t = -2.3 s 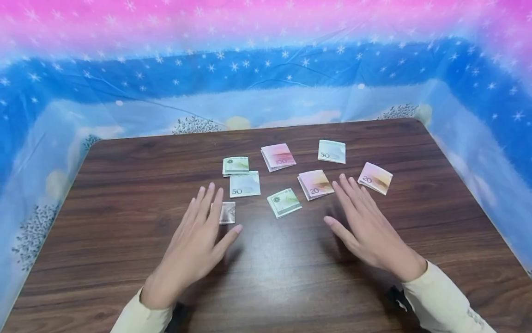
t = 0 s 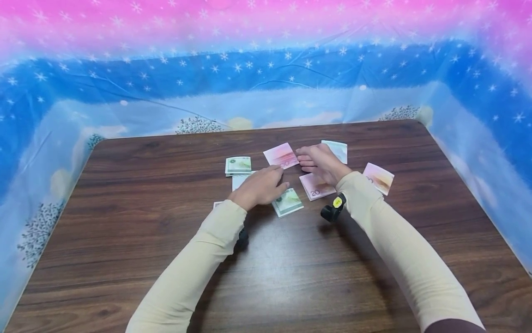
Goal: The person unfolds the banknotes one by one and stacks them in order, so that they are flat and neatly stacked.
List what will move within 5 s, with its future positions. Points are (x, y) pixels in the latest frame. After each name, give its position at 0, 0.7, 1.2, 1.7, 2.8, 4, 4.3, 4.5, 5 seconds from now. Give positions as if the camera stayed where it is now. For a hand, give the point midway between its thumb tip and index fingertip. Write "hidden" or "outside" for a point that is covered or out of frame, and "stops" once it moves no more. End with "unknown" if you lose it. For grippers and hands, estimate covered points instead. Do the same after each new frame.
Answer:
pink 100 banknote: (281, 156) (283, 156) (287, 154) (290, 167) (280, 218) (280, 229) (281, 233) stops
left hand: (280, 178) (278, 182) (275, 171) (257, 180) (262, 217) (274, 218) (275, 221) (277, 223) (267, 225)
right hand: (292, 152) (288, 156) (293, 156) (298, 171) (290, 220) (275, 228) (274, 229) (274, 230) (286, 229)

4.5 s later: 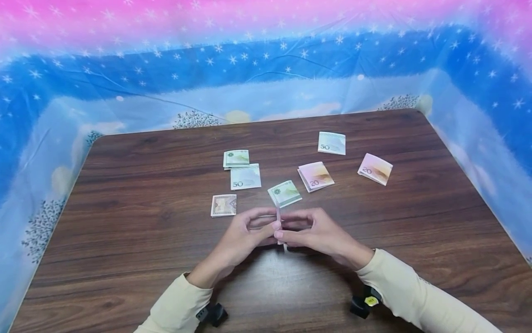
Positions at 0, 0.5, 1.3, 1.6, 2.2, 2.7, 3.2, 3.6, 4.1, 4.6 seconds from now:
left hand: (274, 216) (265, 218) (251, 222) (248, 224) (249, 224) (249, 225) (244, 210) (242, 187) (247, 195) (251, 197)
right hand: (271, 223) (284, 222) (300, 220) (301, 226) (304, 230) (307, 228) (301, 212) (281, 183) (268, 169) (265, 168)

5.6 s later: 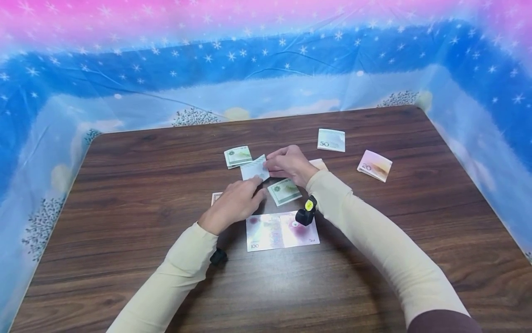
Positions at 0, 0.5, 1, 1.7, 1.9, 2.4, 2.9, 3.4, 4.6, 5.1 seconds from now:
pale green 50 banknote: (255, 168) (261, 165) (268, 164) (268, 183) (270, 186) (273, 191) (273, 193) (274, 196) (280, 208) (283, 221)
left hand: (258, 190) (257, 183) (244, 173) (250, 184) (252, 186) (260, 187) (268, 187) (267, 190) (251, 206) (252, 218)
right hand: (260, 162) (266, 159) (274, 159) (278, 177) (280, 182) (276, 191) (269, 197) (272, 199) (296, 203) (303, 218)

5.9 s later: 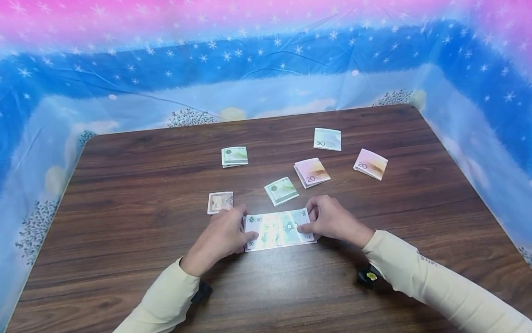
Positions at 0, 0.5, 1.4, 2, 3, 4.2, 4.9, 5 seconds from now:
pale green 50 banknote: (327, 140) (327, 140) (327, 140) (327, 139) (322, 144) (326, 144) (304, 181) (300, 186)
left hand: (249, 222) (250, 222) (249, 209) (248, 210) (250, 211) (249, 211) (258, 204) (259, 202)
right hand: (297, 221) (298, 216) (326, 154) (329, 139) (322, 143) (330, 139) (310, 172) (306, 177)

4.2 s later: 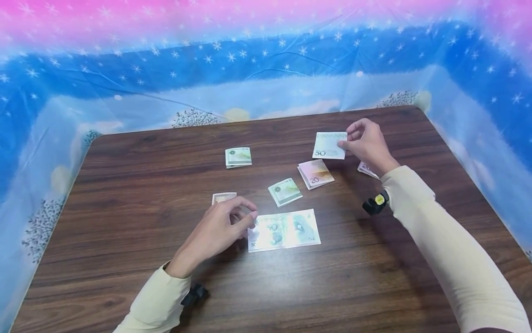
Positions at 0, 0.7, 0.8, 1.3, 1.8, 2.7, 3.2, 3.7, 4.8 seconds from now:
pale green 50 banknote: (330, 145) (308, 182) (304, 187) (288, 205) (283, 207) stops
left hand: (253, 211) (261, 204) (262, 203) (265, 201) (264, 201) (273, 198) (273, 201) (263, 201) (251, 205)
right hand: (335, 140) (314, 173) (310, 178) (294, 195) (290, 197) (275, 207) (273, 209) (286, 204) (298, 202)

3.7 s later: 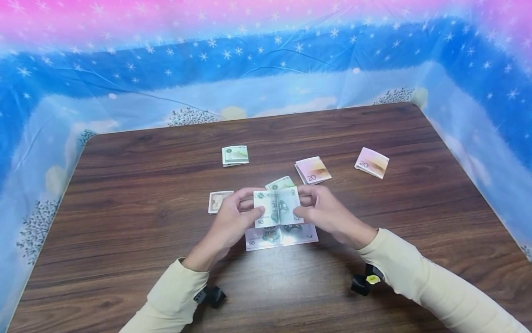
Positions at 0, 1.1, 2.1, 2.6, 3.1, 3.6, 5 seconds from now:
pale green 50 banknote: (278, 207) (278, 208) (281, 227) stops
left hand: (260, 199) (248, 203) (250, 220) (250, 222) (251, 218) (248, 211) (249, 209)
right hand: (283, 202) (295, 200) (301, 219) (301, 217) (307, 204) (318, 176) (321, 167)

